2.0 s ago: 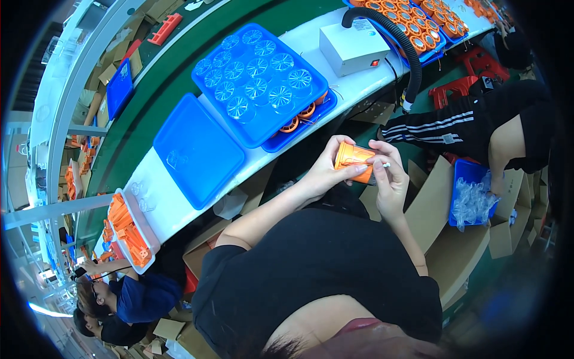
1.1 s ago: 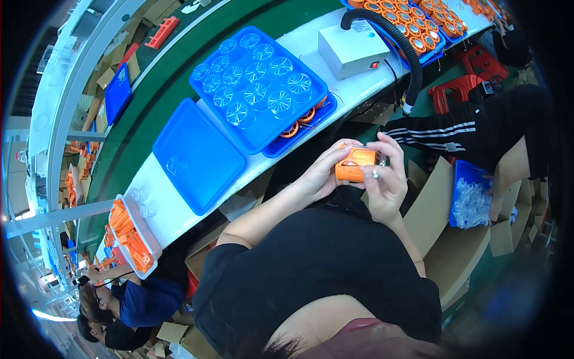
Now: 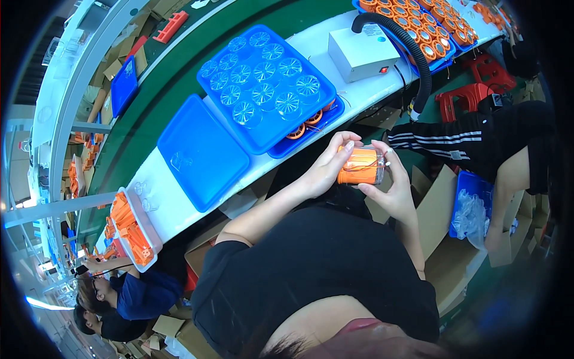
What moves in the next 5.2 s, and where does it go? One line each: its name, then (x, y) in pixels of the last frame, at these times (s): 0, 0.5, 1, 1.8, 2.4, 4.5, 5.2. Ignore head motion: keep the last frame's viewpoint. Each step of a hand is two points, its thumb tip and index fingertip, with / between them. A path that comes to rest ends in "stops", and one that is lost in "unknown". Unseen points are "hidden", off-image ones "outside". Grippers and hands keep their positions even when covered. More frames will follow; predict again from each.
orange cylindrical housing with wires: (358, 166) (355, 166) (360, 163) (350, 167) (347, 167) (353, 185) (352, 196)
clear plastic cup: (379, 166) (376, 169) (384, 171) (376, 174) (370, 176) hidden hidden
left hand: (351, 146)/(358, 140) (346, 141)/(358, 145) (345, 145)/(359, 142) (344, 152)/(357, 143) (335, 149)/(349, 145) (337, 170)/(352, 152) (330, 166)/(342, 138)
right hand: (362, 187)/(375, 142) (364, 188)/(369, 148) (362, 182)/(368, 147) (369, 170)/(364, 161) (358, 190)/(365, 151) (362, 205)/(370, 165) (349, 231)/(343, 173)

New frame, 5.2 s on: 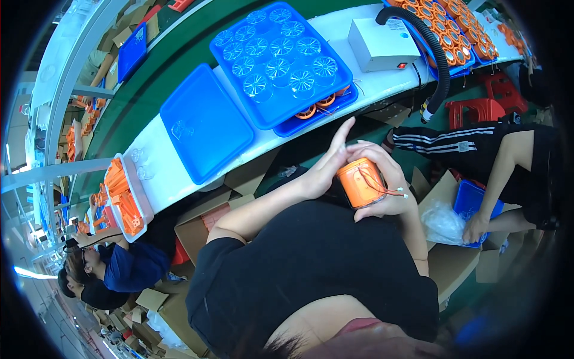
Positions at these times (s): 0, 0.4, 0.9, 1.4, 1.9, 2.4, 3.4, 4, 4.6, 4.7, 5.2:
orange cylindrical housing with wires: (361, 182) (332, 173) (162, 84) (152, 88) (152, 88) (152, 88) hidden hidden hidden hidden hidden
clear plastic cup: (181, 129) (181, 129) (181, 129) (181, 129) (214, 141) (275, 163) (411, 218) (342, 258) (329, 276) (327, 282) (325, 287)
left hand: (342, 148)/(356, 123) (303, 143)/(324, 127) (181, 75)/(165, 74) (172, 82)/(156, 84) (208, 132)/(202, 137) (278, 135)/(273, 104) (413, 197)/(407, 200) (355, 248)/(338, 248) (345, 268)/(331, 263) (342, 274)/(328, 269) unknown
right hand: (351, 220)/(354, 158) (327, 214)/(333, 148) (307, 138)/(307, 122) (317, 144)/(319, 133) (299, 150)/(299, 136) (280, 174)/(298, 137) (397, 212)/(399, 208) (308, 260)/(310, 257) (256, 306)/(256, 309) (259, 308)/(259, 309) (260, 303)/(261, 302)

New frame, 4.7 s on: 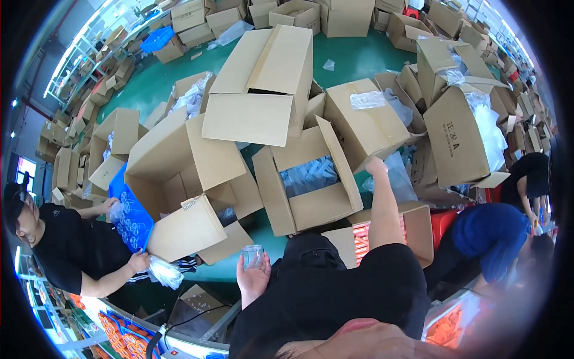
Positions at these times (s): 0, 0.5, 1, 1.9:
clear plastic cup: (253, 257) (257, 249) (261, 241) (239, 245)
right hand: (368, 165)/(370, 158) (369, 159)/(368, 158) (366, 160)/(371, 156) (360, 152)/(365, 155)

